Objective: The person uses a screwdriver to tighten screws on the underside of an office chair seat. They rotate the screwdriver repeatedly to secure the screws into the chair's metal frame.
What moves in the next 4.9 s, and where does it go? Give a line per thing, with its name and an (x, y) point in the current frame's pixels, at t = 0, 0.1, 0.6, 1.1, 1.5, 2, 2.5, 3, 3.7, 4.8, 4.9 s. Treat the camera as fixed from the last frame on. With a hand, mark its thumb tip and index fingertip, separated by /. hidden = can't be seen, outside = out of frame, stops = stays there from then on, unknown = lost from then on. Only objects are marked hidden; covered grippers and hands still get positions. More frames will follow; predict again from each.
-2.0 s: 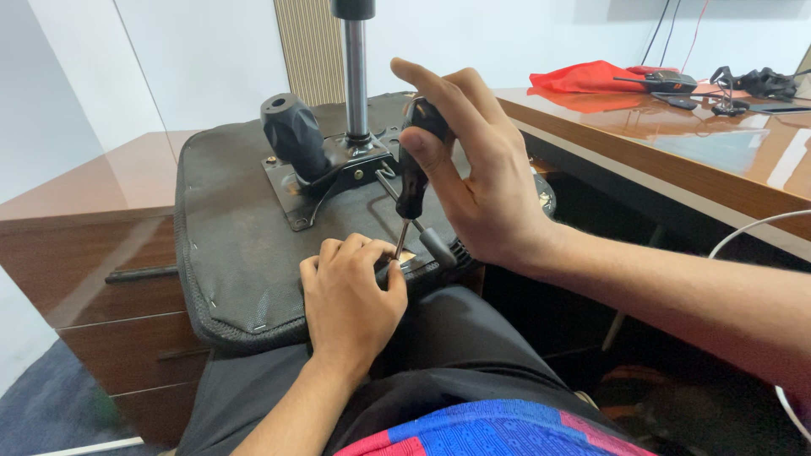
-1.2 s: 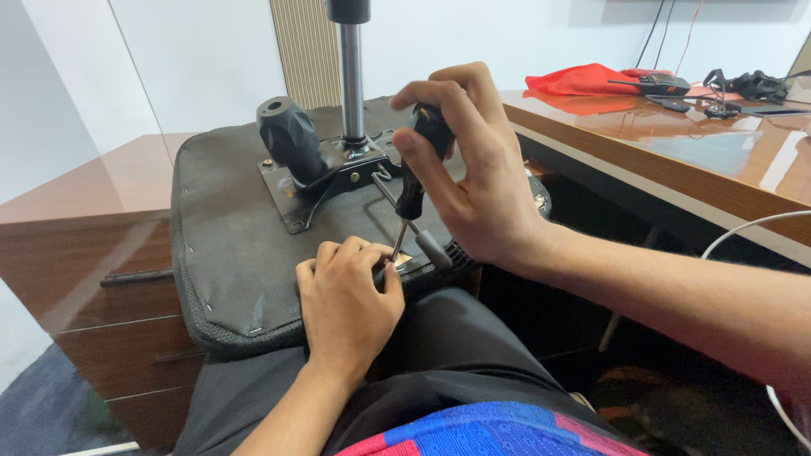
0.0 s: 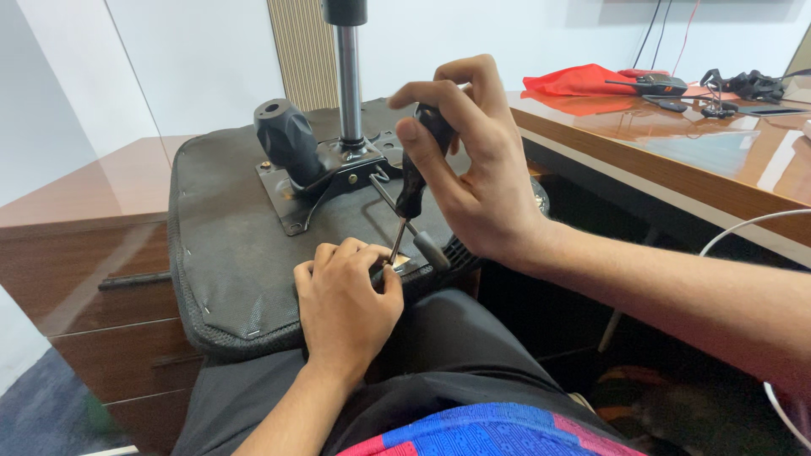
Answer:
right hand: (403, 128)/(398, 106) (398, 132)/(394, 90) (420, 136)/(401, 111) (389, 134)/(377, 97) (414, 135)/(392, 93) (441, 131)/(415, 127) (410, 111)/(399, 95) (421, 104)/(400, 103) (403, 105)/(385, 71) (405, 120)/(401, 89) (419, 120)/(406, 103)

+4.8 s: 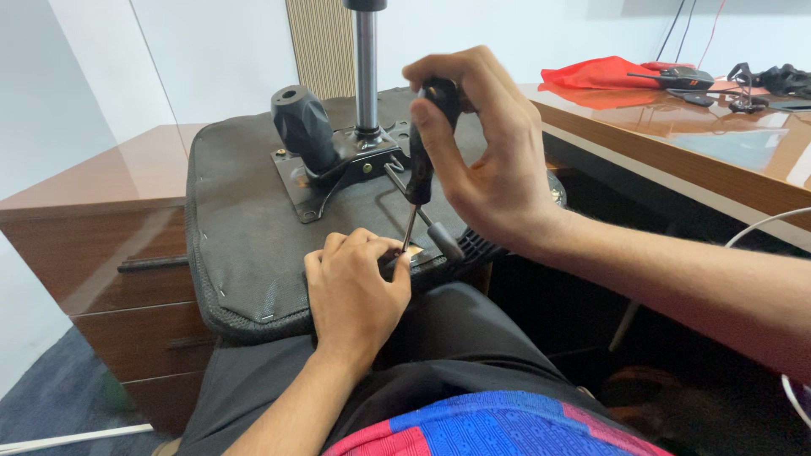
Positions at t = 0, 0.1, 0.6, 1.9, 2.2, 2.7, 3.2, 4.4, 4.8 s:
right hand: (420, 107)/(417, 75) (434, 107)/(422, 90) (425, 103)/(416, 92) (436, 110)/(422, 70) (444, 114)/(428, 120) (422, 110)/(415, 70) (441, 109)/(431, 115) (434, 105)/(415, 101) (443, 108)/(431, 52)

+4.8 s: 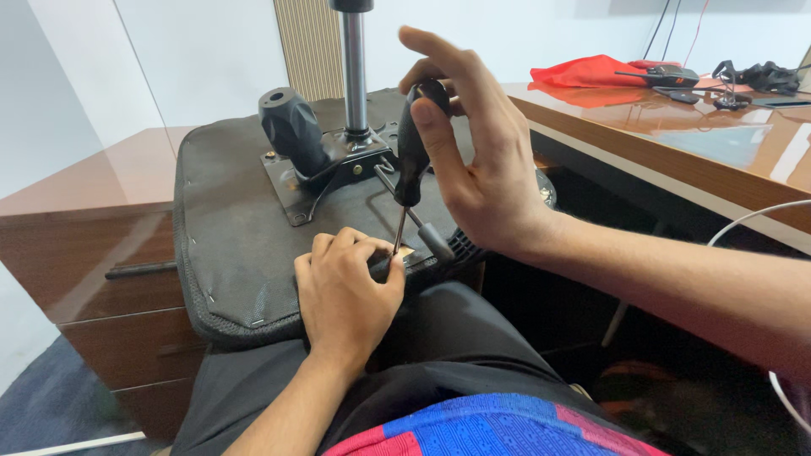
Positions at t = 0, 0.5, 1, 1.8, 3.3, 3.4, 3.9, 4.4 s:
right hand: (427, 110)/(413, 53) (420, 122)/(411, 127) (403, 122)/(403, 71) (405, 122)/(405, 129) (426, 123)/(411, 112) (427, 126)/(415, 122) (404, 107)/(394, 67) (442, 121)/(423, 113)

